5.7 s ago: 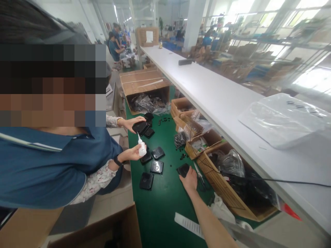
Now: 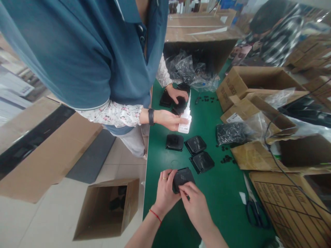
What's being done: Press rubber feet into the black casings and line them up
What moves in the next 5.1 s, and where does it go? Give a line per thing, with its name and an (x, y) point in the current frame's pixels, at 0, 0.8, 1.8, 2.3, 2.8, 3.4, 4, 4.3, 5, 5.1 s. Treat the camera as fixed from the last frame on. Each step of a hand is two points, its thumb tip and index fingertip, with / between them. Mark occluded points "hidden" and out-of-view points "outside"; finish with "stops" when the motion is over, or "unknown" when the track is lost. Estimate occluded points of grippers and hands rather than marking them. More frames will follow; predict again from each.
right hand: (182, 189)/(177, 191) (184, 186)/(181, 190) (183, 188)/(179, 190) (183, 186)/(187, 191) (183, 186)/(185, 190) (186, 190)/(180, 184) (189, 190)/(183, 185) (192, 191)/(187, 187) (185, 196)/(180, 188) (185, 196)/(181, 187)

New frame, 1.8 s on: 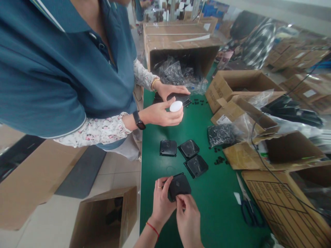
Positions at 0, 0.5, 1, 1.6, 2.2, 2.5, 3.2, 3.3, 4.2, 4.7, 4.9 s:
left hand: (172, 196)/(173, 178) (174, 196)/(173, 178) (176, 195)/(173, 178) (172, 192)/(174, 178) (174, 191)/(174, 177) (177, 195)/(173, 178) (173, 195)/(173, 178) (174, 195)/(174, 178) (172, 195)/(173, 178) (175, 192)/(173, 177) (181, 201)/(177, 181)
right hand: (179, 197)/(175, 200) (179, 195)/(183, 200) (179, 195)/(181, 199) (182, 199)/(176, 193) (185, 199)/(179, 194) (188, 200)/(183, 196) (182, 206)/(176, 198) (182, 206)/(177, 196) (182, 205)/(176, 196) (214, 185)/(210, 179) (223, 166)/(220, 160)

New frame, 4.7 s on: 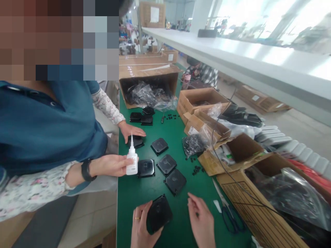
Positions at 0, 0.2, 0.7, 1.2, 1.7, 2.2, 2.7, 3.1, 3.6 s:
black square casing: (159, 214) (161, 218) (166, 223) stops
black square casing: (146, 167) (146, 167) (146, 169) (147, 198) (148, 206) stops
left hand: (155, 221)/(150, 203) (163, 231)/(155, 207) (144, 180)/(139, 160) (141, 207)/(140, 184) (145, 219)/(138, 198) (142, 220)/(137, 201) stops
right hand: (189, 202)/(186, 195) (197, 178)/(195, 172) (196, 179)/(191, 178) (184, 189)/(185, 187) (151, 212)/(155, 209) (143, 219)/(140, 226) (143, 218)/(139, 227) (144, 217)/(139, 228) (145, 218)/(142, 228)

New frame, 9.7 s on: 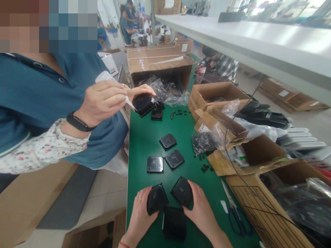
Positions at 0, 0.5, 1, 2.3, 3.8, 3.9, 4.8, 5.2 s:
black square casing: (157, 198) (164, 210) (163, 212) (160, 211) stops
black square casing: (183, 192) (187, 197) (186, 200) hidden (192, 202) stops
small black rubber foot: hidden hidden hidden (200, 187) (211, 202) (210, 204) (205, 211) (203, 214)
left hand: (153, 208)/(152, 189) (153, 224)/(153, 199) (152, 226)/(155, 200) (198, 193)/(201, 185) (180, 193)/(181, 183) (182, 201)/(181, 188) (197, 204)/(194, 212) (178, 198)/(177, 204)
right hand: (188, 203)/(189, 182) (204, 211)/(200, 189) (204, 211)/(187, 188) (200, 192)/(201, 193) (213, 207)/(212, 201) (215, 208)/(213, 202) unknown

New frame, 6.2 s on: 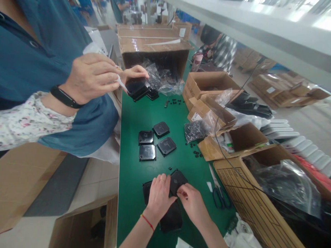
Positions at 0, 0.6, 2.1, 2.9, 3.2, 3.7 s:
black square casing: (147, 191) (147, 191) (147, 191) (153, 195) (153, 193) (154, 191)
left hand: (173, 195)/(170, 177) (173, 195)/(170, 177) (173, 197)/(170, 177) (145, 185)/(141, 181) (148, 184)/(148, 182) (147, 199)/(145, 184)
right hand: (182, 193)/(178, 197) (181, 190)/(176, 196) (179, 190)/(185, 197) (176, 204)/(184, 209) (171, 212)/(178, 209) (169, 221)/(178, 216)

